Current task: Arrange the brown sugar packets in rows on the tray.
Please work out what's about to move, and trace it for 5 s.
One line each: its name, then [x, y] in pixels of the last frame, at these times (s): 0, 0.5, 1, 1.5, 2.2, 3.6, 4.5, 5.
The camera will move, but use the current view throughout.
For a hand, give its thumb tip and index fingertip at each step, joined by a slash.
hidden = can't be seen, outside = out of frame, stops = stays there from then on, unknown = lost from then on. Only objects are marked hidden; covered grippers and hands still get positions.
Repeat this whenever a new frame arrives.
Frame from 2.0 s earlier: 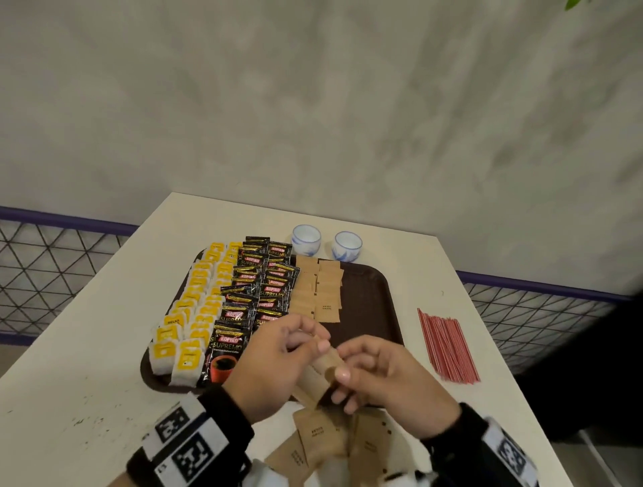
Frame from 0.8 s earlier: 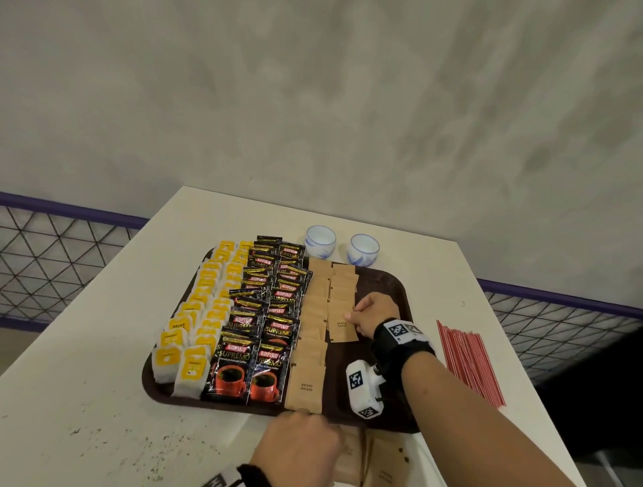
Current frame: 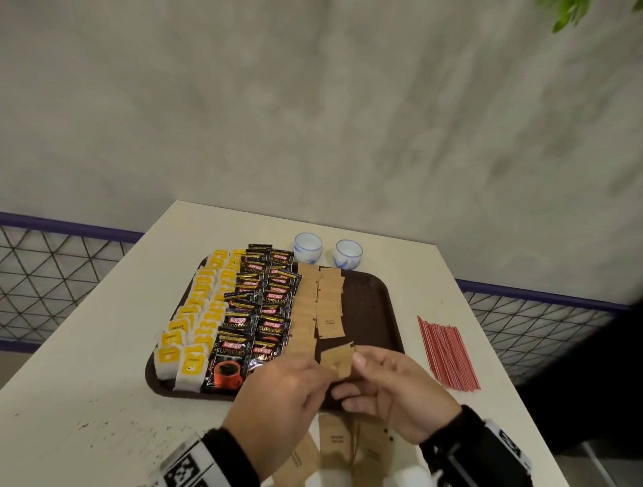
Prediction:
brown sugar packet: [338, 360] [342, 332] [331, 332] [326, 331] [326, 331] hidden hidden hidden
brown sugar packet: [298, 461] [298, 461] [302, 447] [308, 384] [337, 340] [329, 337] hidden hidden
brown sugar packet: hidden hidden hidden outside hidden [336, 349] [330, 353] [330, 353]
left hand: [332, 390]/[341, 403] [303, 458]/[304, 415] [288, 446]/[297, 417] [303, 371]/[301, 364] [285, 447]/[295, 431] outside [339, 478]/[338, 466] [338, 478]/[340, 465]
right hand: [347, 363]/[329, 357] [351, 339]/[351, 328] [339, 334]/[343, 323] [326, 349]/[323, 341] [347, 340]/[346, 328] [342, 346]/[349, 353] [331, 348]/[308, 323] [333, 351]/[313, 331]

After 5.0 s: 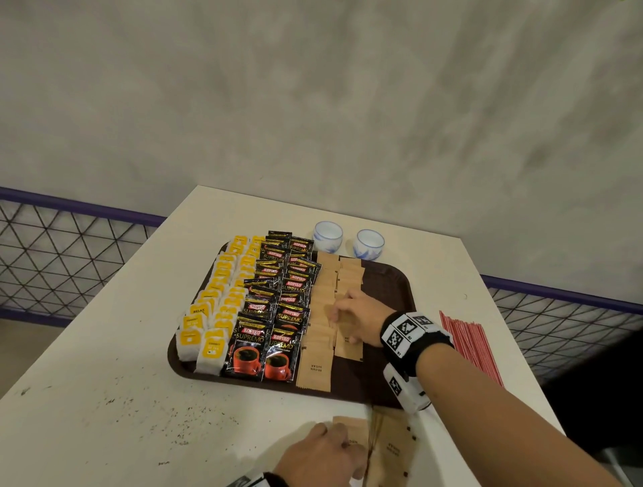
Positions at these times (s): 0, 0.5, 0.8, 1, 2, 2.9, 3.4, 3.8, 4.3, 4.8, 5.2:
brown sugar packet: hidden hidden hidden hidden [416, 409] [349, 356] [352, 361] hidden hidden hidden hidden
brown sugar packet: [352, 434] [352, 434] [352, 434] [352, 434] [352, 434] [352, 434] [355, 454] [359, 362] [353, 342] [350, 348] [350, 348]
brown sugar packet: hidden hidden hidden hidden [387, 453] [387, 453] [387, 453] [386, 459] [376, 369] [348, 375] [349, 374]
left hand: [355, 470]/[357, 456] [359, 473]/[358, 458] [350, 480]/[355, 463] outside/[358, 450] [352, 343]/[370, 328] [351, 386]/[353, 349] [337, 474]/[343, 422] [349, 357]/[359, 343] [346, 358]/[355, 325] [341, 345]/[346, 318] [332, 358]/[348, 319]
right hand: [352, 343]/[332, 321] [354, 341]/[333, 322] [358, 333]/[335, 307] [369, 355]/[361, 334] [428, 408]/[419, 408] [358, 345]/[361, 333] [374, 449]/[403, 427] [401, 443]/[408, 447] [387, 357]/[392, 355] [368, 357]/[371, 340] [368, 361]/[362, 349]

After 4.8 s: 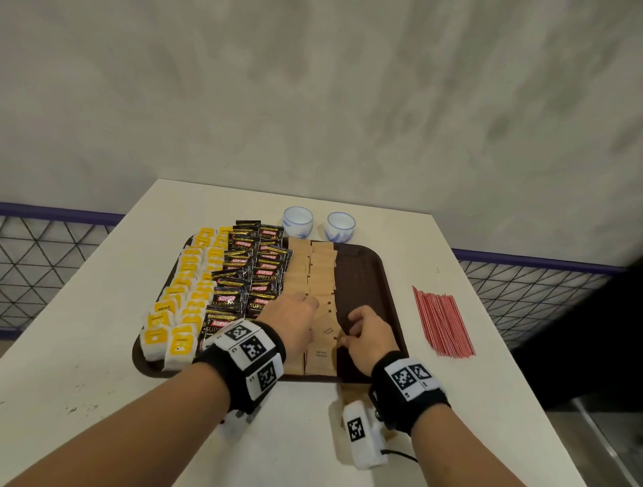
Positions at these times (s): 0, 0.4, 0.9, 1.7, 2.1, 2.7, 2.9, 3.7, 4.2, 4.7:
brown sugar packet: hidden hidden hidden hidden [358, 415] [287, 337] [286, 353] stops
brown sugar packet: hidden hidden hidden [375, 412] [365, 447] [331, 348] [319, 354] stops
brown sugar packet: hidden hidden hidden hidden hidden [345, 405] [345, 405] [346, 407] [346, 410] [345, 424]
left hand: [314, 329]/[318, 302] [307, 342]/[321, 302] [312, 349]/[325, 298] [358, 397]/[359, 374] [346, 415]/[363, 390] [277, 322]/[292, 314] [279, 338]/[294, 326] [295, 343]/[295, 327] [277, 361]/[277, 347] [335, 423]/[336, 412]
right hand: [342, 338]/[345, 320] [343, 341]/[337, 330] [340, 339]/[330, 318] [353, 413]/[368, 407] [375, 437]/[374, 428] [350, 342]/[344, 338] [335, 350]/[334, 344] [335, 407]/[369, 398] [359, 413]/[366, 414] [346, 426]/[344, 422]

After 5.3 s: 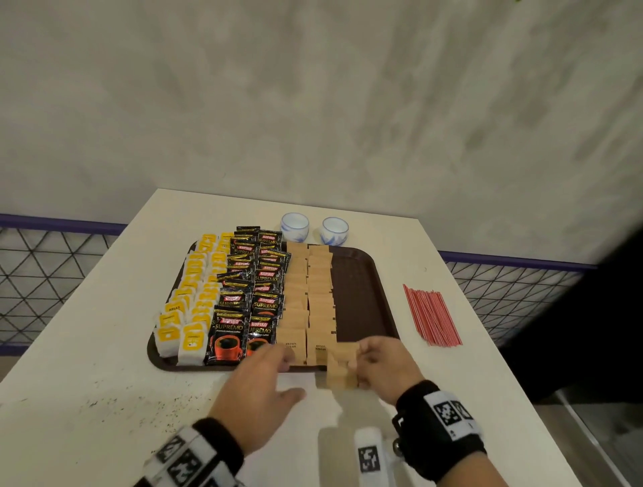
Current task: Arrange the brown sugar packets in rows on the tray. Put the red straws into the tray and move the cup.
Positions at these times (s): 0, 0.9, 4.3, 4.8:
brown serving tray: [277, 306] [278, 306] [267, 390] [267, 390]
bunch of red straws: [432, 316] [432, 316] [442, 397] [482, 391]
brown sugar packet: [344, 365] [328, 453] stops
left hand: [310, 383]/[303, 348] [169, 398]/[176, 359] unknown
right hand: [357, 367]/[352, 366] [376, 377]/[368, 353] [449, 410]/[454, 404] [466, 384]/[463, 377]

